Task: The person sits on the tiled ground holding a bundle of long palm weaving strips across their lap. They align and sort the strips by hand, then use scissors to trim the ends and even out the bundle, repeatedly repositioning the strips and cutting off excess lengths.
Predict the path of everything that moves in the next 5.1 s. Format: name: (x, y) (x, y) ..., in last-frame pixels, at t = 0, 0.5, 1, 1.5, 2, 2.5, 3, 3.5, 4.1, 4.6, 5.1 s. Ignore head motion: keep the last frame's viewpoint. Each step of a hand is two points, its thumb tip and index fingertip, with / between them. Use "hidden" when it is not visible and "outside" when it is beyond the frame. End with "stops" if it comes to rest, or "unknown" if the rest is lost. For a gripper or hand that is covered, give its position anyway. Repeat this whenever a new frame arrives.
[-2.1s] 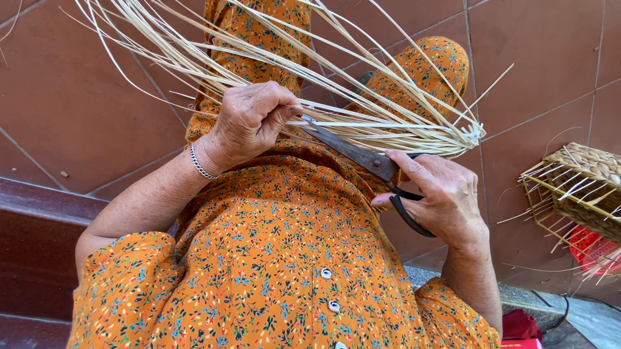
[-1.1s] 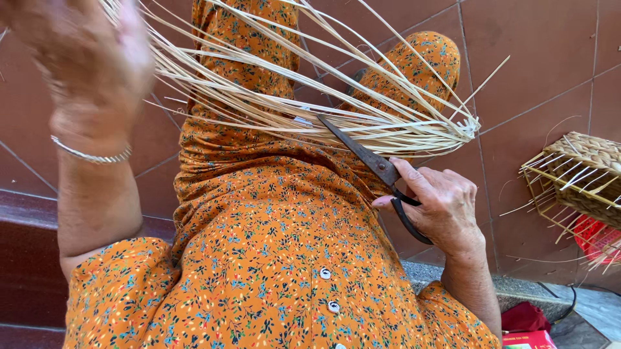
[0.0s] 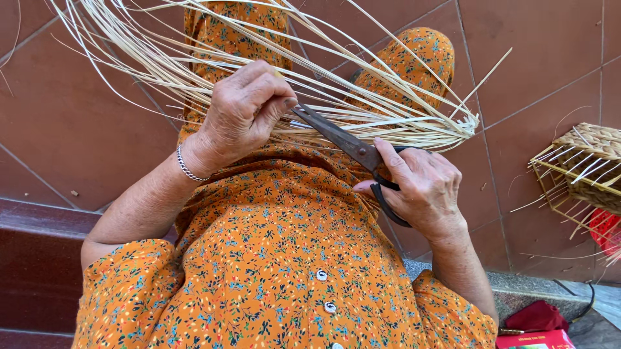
large black-handled metal scissors: (362, 152) (357, 147) (367, 133) (361, 130) (334, 103) (279, 57) (261, 56) (254, 54) (258, 52) (311, 51) (307, 60)
bundle of pale palm strips: (296, 111) (285, 108) (260, 97) (260, 97) (234, 77) (212, 64) (202, 64) (199, 59) (188, 52) (198, 55) (201, 55)
left hand: (295, 99)/(288, 95) (274, 78)/(264, 80) (116, 36)/outside (228, 45)/(233, 28) (180, 2)/(174, 3) outside outside outside outside unknown
right hand: (357, 189)/(378, 141) (352, 183)/(371, 134) (362, 171)/(381, 121) (355, 172)/(374, 118) (330, 149)/(353, 82) (287, 104)/(293, 29) (269, 108)/(277, 38) (260, 109)/(267, 35) (263, 103)/(272, 37) (302, 101)/(318, 31) (302, 96)/(310, 46)

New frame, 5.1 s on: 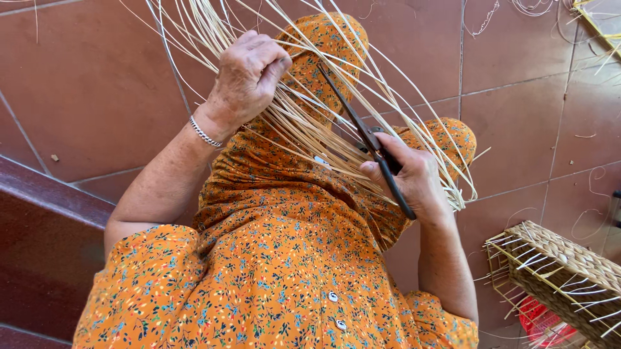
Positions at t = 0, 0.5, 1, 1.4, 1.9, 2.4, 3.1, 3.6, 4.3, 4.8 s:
large black-handled metal scissors: (372, 143) (369, 139) (470, 159) (453, 201) (427, 226) (439, 224) (432, 212) (427, 207) (462, 187) (434, 100)
bundle of pale palm strips: (296, 114) (292, 116) (315, 139) (332, 162) (323, 165) (333, 167) (328, 164) (331, 166) (310, 137) (310, 137)
left hand: (288, 59)/(284, 63) (268, 71)/(269, 76) (231, 54)/(226, 45) (396, 127)/(395, 122) (404, 145)/(395, 137) (412, 139)/(410, 139) (405, 137)/(418, 140) (411, 145)/(421, 148) (207, 7)/outside (204, 67)/(202, 74)
right hand: (361, 167)/(375, 135) (374, 160)/(373, 137) (452, 183)/(461, 156) (433, 216)/(451, 191) (411, 249)/(433, 225) (418, 246)/(449, 222) (411, 238)/(444, 210) (407, 232)/(440, 207) (429, 207)/(471, 185) (420, 127)/(443, 106)

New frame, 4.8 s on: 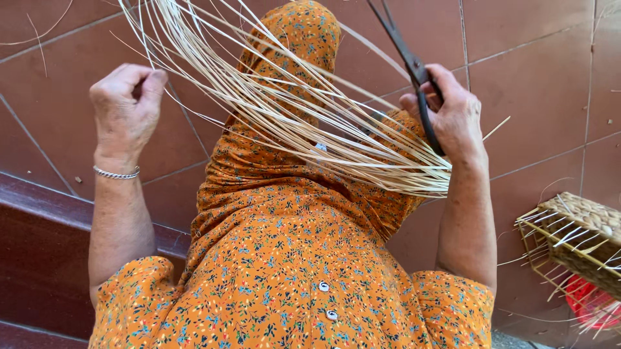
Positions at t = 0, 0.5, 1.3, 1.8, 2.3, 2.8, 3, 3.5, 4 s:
large black-handled metal scissors: (414, 68) (379, 138) (388, 145) (376, 156) (375, 155) (396, 127) (379, 119) (364, 107) (379, 96)
bundle of pale palm strips: (291, 126) (285, 102) (291, 79) (289, 95) stops
left hand: (161, 70)/(161, 78) (275, 28)/(268, 26) (270, 13)/(266, 16) (285, 60)/(284, 53) (277, 32)/(271, 35) (272, 38)/(265, 38) (278, 31)/(271, 33) (283, 31)/(275, 29) (247, 7)/(248, 5)
right hand: (403, 101)/(427, 73) (363, 176)/(390, 129) (388, 158)/(400, 131) (386, 165)/(391, 142) (384, 167)/(390, 140) (377, 164)/(412, 115) (366, 158)/(395, 108) (356, 147)/(379, 95) (365, 137)/(391, 88)

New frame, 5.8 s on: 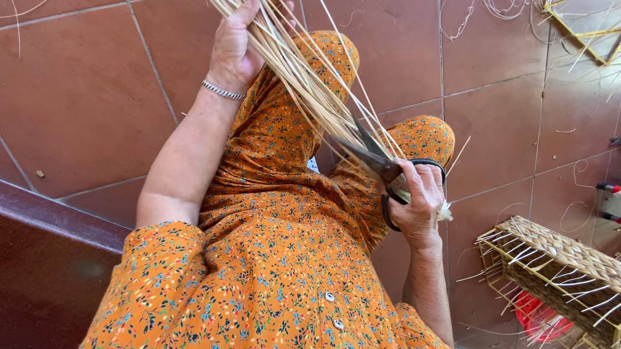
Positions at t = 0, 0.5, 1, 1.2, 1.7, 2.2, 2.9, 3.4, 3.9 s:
large black-handled metal scissors: (387, 170) (441, 203) (458, 201) (450, 224) (388, 229) (386, 233) (371, 218) (371, 219) (387, 230)
bundle of pale palm strips: (301, 82) (302, 135) (322, 145) (324, 146) (332, 147) (335, 149) (334, 149) (332, 149) (326, 147)
left hand: outside (254, 103)/(255, 90) (279, 166)/(272, 159) (323, 177)/(326, 171) (331, 166)/(335, 157) (328, 163)/(329, 157) (326, 167)/(324, 163) (322, 169)/(320, 164) (264, 80)/(267, 68)
right hand: (382, 185)/(399, 160) (433, 217)/(449, 198) (429, 215)/(462, 199) (422, 233)/(448, 212) (378, 252)/(386, 217) (379, 259)/(380, 221) (381, 237)/(364, 219) (379, 237)/(363, 218) (399, 260)/(373, 217)

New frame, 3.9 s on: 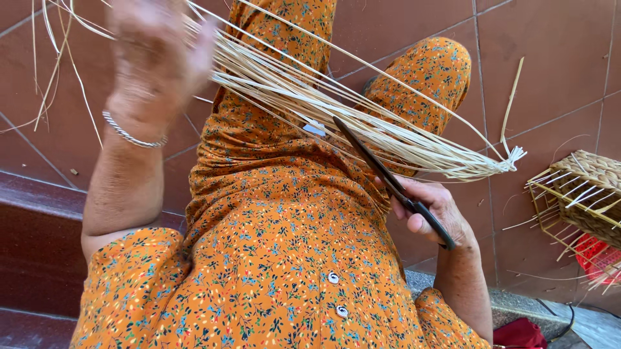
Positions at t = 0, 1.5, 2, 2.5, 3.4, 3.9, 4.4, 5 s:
large black-handled metal scissors: (398, 191) (365, 135) (380, 153) (508, 192) (425, 204) (418, 203) (426, 209) (417, 214)
bundle of pale palm strips: (306, 100) (309, 97) (316, 113) (316, 113) (337, 104) (343, 115) stops
left hand: (204, 23)/(200, 5) (295, 66)/(289, 61) (265, 37)/(262, 39) (306, 57)/(309, 48) (362, 103)/(380, 79) (348, 144)/(363, 131) (358, 127)/(350, 122) (343, 154)/(359, 142)
right hand: (412, 228)/(383, 177) (404, 149)/(352, 149) (429, 175)/(366, 159) (529, 250)/(484, 177) (441, 232)/(415, 193) (435, 232)/(407, 194) (455, 248)/(410, 203) (443, 253)/(410, 207)

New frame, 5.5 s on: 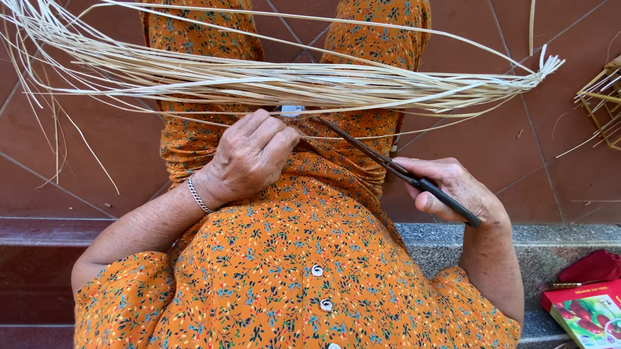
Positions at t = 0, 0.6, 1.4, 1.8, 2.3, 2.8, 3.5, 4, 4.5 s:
large black-handled metal scissors: (400, 172) (404, 172) (421, 158) (425, 154) (413, 147) (407, 140) (452, 100) (402, 145) (398, 150)
bundle of pale palm strips: (286, 83) (286, 83) (286, 83) (286, 83) (286, 83) (286, 83) (286, 83) (286, 83) (296, 104)
left hand: (292, 141)/(296, 132) (294, 148)/(306, 130) (303, 152)/(313, 144) (302, 152)/(311, 146) (301, 149)/(310, 146) (304, 155)/(312, 151) (236, 71)/(223, 30) (287, 122)/(280, 106) (298, 88)/(302, 84)
right hand: (420, 207)/(394, 162) (427, 209)/(399, 165) (432, 199)/(417, 152) (440, 204)/(424, 149) (431, 188)/(417, 140) (424, 189)/(410, 135) (428, 157)/(454, 87) (403, 194)/(412, 130) (400, 203)/(408, 139)

